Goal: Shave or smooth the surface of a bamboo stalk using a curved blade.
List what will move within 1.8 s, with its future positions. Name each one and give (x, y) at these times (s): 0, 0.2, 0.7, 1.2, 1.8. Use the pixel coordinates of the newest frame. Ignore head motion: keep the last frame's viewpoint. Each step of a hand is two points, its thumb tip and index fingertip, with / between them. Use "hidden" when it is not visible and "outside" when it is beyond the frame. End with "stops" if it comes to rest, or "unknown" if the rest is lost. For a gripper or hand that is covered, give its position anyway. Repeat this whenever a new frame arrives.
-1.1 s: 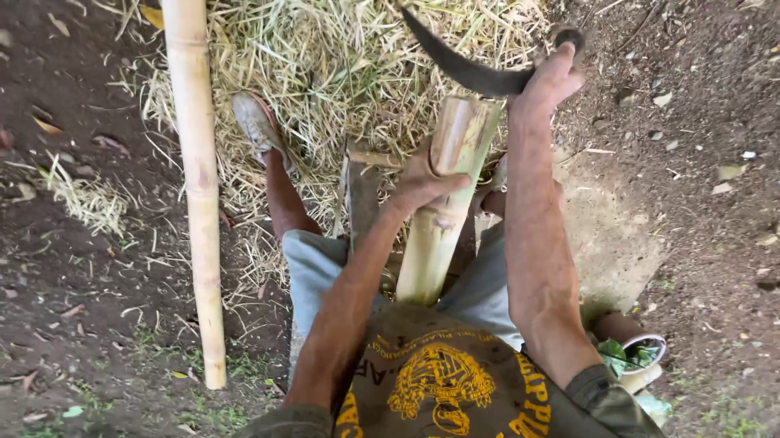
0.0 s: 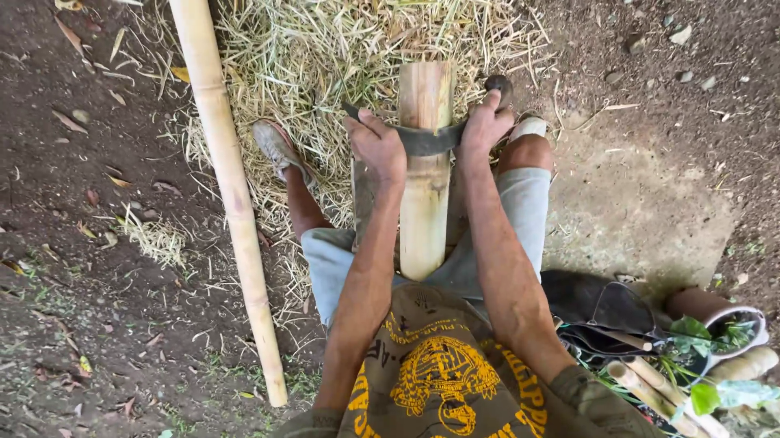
curved dark sickle blade: (434, 141) (434, 112) (439, 108) (433, 155) (435, 73)
left hand: (363, 108)/(370, 116) (368, 81)/(376, 87) (367, 83)/(376, 89) (361, 128)/(369, 134) (360, 45)/(367, 49)
right hand: (498, 88)/(488, 100) (499, 62)/(485, 73) (506, 50)/(496, 54) (495, 104)/(488, 103) (507, 15)/(491, 29)

